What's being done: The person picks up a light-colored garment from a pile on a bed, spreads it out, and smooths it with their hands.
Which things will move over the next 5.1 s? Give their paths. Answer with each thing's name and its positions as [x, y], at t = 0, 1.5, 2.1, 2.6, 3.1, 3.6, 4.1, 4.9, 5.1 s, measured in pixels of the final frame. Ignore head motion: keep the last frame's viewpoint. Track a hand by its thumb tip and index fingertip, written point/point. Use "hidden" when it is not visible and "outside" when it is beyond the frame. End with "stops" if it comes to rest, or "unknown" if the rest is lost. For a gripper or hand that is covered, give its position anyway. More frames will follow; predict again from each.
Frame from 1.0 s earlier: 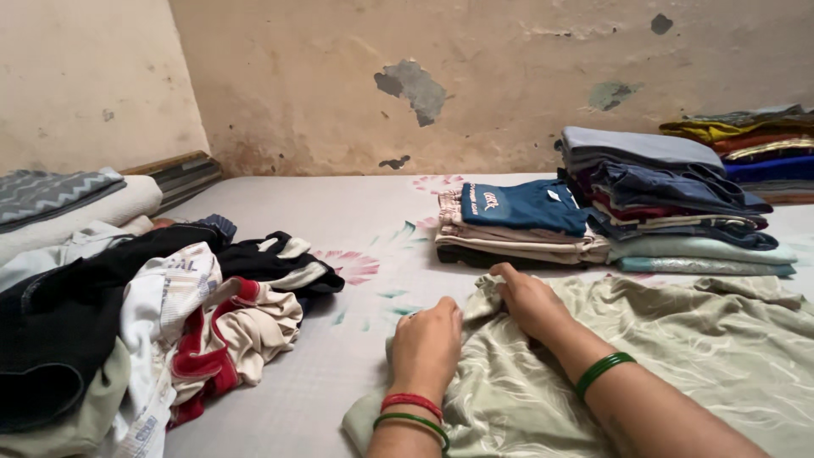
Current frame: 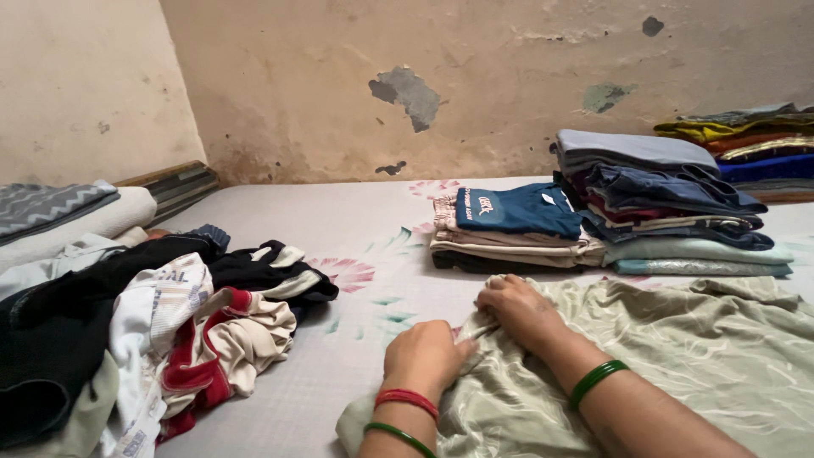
light green leaf-print garment: [621, 369] [606, 366] [609, 363] [624, 371] [623, 393] [639, 398] [628, 404] [624, 381] [593, 372]
left hand: [465, 359]/[443, 345] [403, 335]/[389, 335] [435, 301]/[443, 293] [435, 335]/[414, 333] [390, 424]/[346, 429] [353, 446]/[339, 421] [439, 419]/[439, 374] [618, 327]/[607, 317] [670, 322]/[658, 321]
right hand: [494, 309]/[484, 308] [451, 272]/[447, 269] [460, 286]/[451, 279] [524, 324]/[515, 301] [429, 326]/[417, 311] [402, 321]/[407, 320] [503, 320]/[497, 311] [802, 301]/[789, 294] [744, 313]/[727, 280]

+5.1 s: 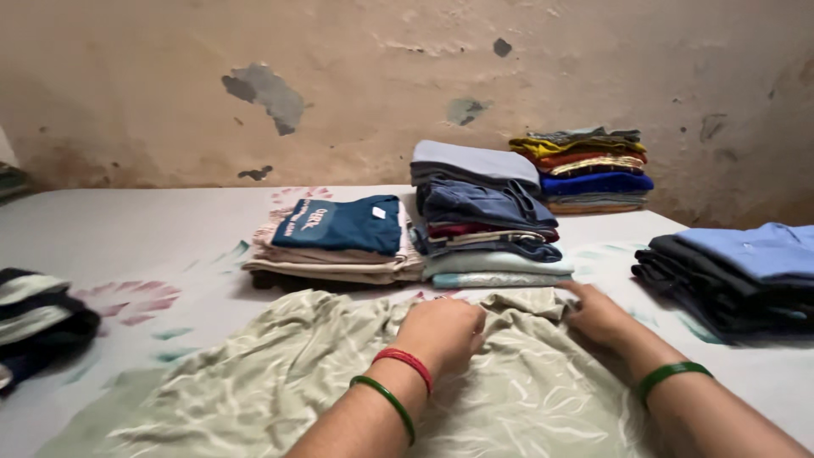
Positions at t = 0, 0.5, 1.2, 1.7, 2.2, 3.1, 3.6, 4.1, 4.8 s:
light green leaf-print garment: [426, 388] [437, 375] [448, 374] [441, 375] [442, 381] [446, 380] [446, 389] stops
left hand: [476, 338]/[470, 336] [327, 309]/[353, 298] [330, 291]/[336, 279] [343, 304]/[356, 292] [269, 305]/[265, 293] [270, 336]/[259, 313] [255, 332]/[264, 317] [282, 274]/[279, 264] [296, 325]/[292, 325]
right hand: [567, 317]/[556, 285] [562, 293]/[567, 283] [584, 274]/[567, 266] [498, 298]/[495, 291] [508, 299]/[496, 292] [361, 303]/[364, 305] [352, 362]/[350, 364] [352, 370]/[341, 351] [365, 341]/[355, 322]

